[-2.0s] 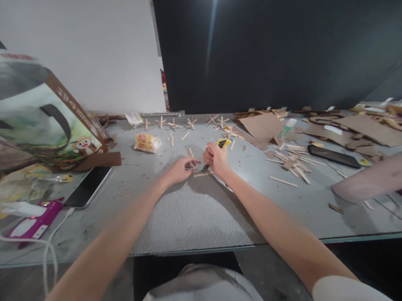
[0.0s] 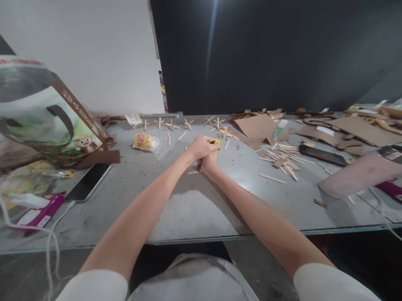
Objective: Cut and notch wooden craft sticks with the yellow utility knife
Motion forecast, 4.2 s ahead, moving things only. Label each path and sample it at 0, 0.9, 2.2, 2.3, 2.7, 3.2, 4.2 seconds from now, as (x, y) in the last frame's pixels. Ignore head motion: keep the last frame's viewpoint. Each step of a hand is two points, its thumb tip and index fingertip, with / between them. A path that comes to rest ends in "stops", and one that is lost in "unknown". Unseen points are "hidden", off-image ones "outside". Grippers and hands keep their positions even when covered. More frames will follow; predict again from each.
yellow utility knife: (208, 152) (210, 149) (193, 145) (195, 151) (198, 159) (197, 161) (195, 163)
wooden craft stick: (195, 172) (195, 151) (177, 145) (178, 145) (185, 149) stops
left hand: (217, 148)/(218, 151) (186, 152)/(186, 147) (186, 148)/(177, 139) (187, 149)/(179, 140) (193, 157)/(186, 143) (190, 161)/(190, 146) (189, 161)/(191, 146)
right hand: (197, 141)/(203, 146) (212, 138)/(210, 149) (191, 148)/(192, 146) (194, 153)/(193, 150) (200, 162)/(194, 153) (200, 166)/(193, 155) (197, 169)/(192, 157)

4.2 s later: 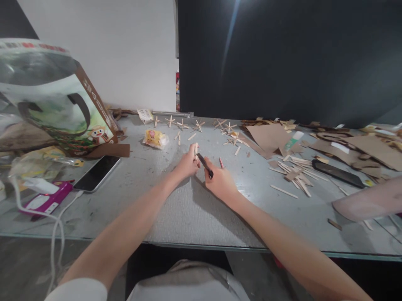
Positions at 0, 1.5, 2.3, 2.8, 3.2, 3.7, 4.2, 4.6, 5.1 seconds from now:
right hand: (207, 171)/(202, 158) (207, 171)/(202, 158) (205, 172)/(202, 158) (199, 176)/(195, 156) (199, 176)/(195, 154) (199, 172)/(197, 156) (201, 170)/(198, 156) (200, 173)/(198, 158) (205, 169)/(200, 154)

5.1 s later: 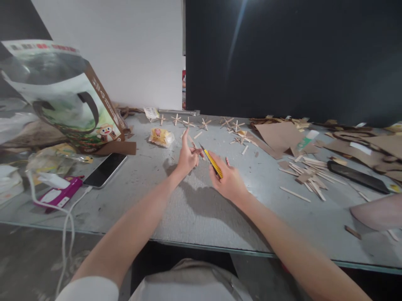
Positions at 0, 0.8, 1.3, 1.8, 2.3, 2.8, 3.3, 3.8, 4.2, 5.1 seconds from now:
left hand: (204, 147)/(190, 130) (204, 151)/(198, 141) (203, 152)/(200, 142) (204, 151)/(200, 143) (203, 152)/(200, 143) (201, 153)/(200, 144) (202, 154)/(201, 144) (203, 153)/(201, 144) (201, 153)/(201, 144) (202, 156)/(202, 148)

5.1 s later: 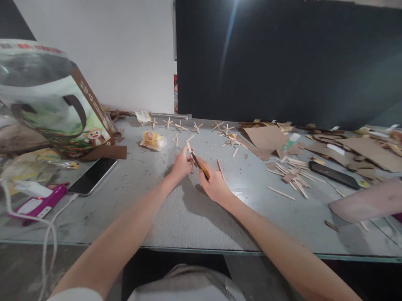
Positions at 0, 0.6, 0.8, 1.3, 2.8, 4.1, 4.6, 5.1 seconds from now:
yellow utility knife: (201, 166) (203, 165) (202, 165) (215, 165) (216, 167) hidden (222, 162) (223, 161)
wooden craft stick: (189, 150) (191, 151) (191, 152) (201, 157) (197, 162) (204, 169) (204, 169) (208, 166)
left hand: (194, 160)/(194, 151) (194, 163)/(196, 153) (194, 163)/(196, 153) (205, 166)/(204, 164) (196, 168)/(203, 165) (200, 169)/(198, 158) (197, 168)/(198, 169) (208, 173)/(209, 160)
right hand: (200, 172)/(194, 159) (201, 170)/(194, 160) (201, 170)/(194, 160) (212, 167)/(204, 161) (215, 169)/(207, 164) unknown

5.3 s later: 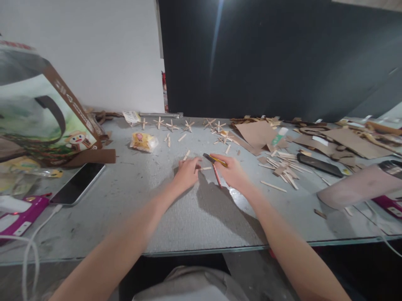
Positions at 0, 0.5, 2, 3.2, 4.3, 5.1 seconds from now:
left hand: (195, 170)/(204, 161) (209, 180)/(207, 168) (205, 180)/(205, 171) stops
right hand: (216, 163)/(209, 157) (215, 161)/(207, 155) (214, 165)/(215, 170) stops

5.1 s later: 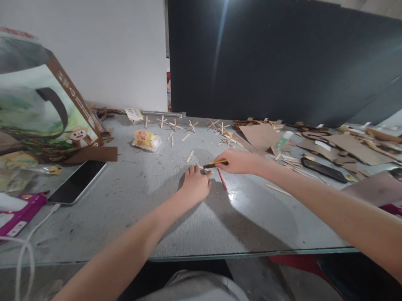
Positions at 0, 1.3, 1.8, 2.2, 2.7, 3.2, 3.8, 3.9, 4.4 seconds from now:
yellow utility knife: (217, 164) (209, 157) (208, 164) (204, 167) (204, 166) stops
wooden craft stick: (205, 171) (192, 152) (190, 153) (189, 152) (190, 150) (189, 149) (191, 150) (189, 148) (189, 146)
left hand: (209, 181)/(210, 173) (185, 161)/(186, 151) (199, 163)/(194, 151) (195, 163)/(194, 152) (195, 162)/(196, 152) (199, 160)/(196, 150) (196, 160)/(197, 151) (199, 158)/(197, 148) (195, 158)/(196, 148)
right hand: (218, 165)/(219, 171) (208, 158)/(208, 165) (208, 167)/(202, 165) (206, 171)/(196, 159) (204, 172)/(196, 158) stops

